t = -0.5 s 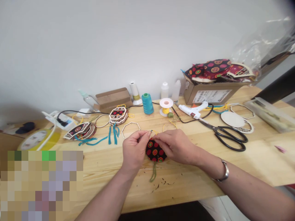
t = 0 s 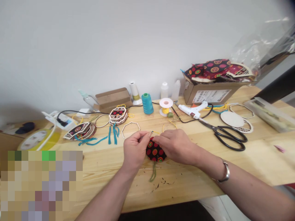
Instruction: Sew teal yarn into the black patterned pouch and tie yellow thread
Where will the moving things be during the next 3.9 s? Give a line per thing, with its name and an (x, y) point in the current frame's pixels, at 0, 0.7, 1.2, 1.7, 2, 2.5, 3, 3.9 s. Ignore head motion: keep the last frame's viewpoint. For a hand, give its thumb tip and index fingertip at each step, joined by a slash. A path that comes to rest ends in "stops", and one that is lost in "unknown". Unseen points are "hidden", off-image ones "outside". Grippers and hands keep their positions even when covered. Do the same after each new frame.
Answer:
yellow thread: (158, 133) (162, 136) (157, 133) (157, 134) (157, 134) (161, 131) (161, 131) (164, 127)
right hand: (160, 142)/(156, 142) (160, 135)/(158, 139) (158, 140)/(161, 146) (159, 142)/(156, 144) (155, 144)/(155, 145) (155, 132)/(157, 135) (156, 131)/(158, 135) (155, 140)/(150, 142)

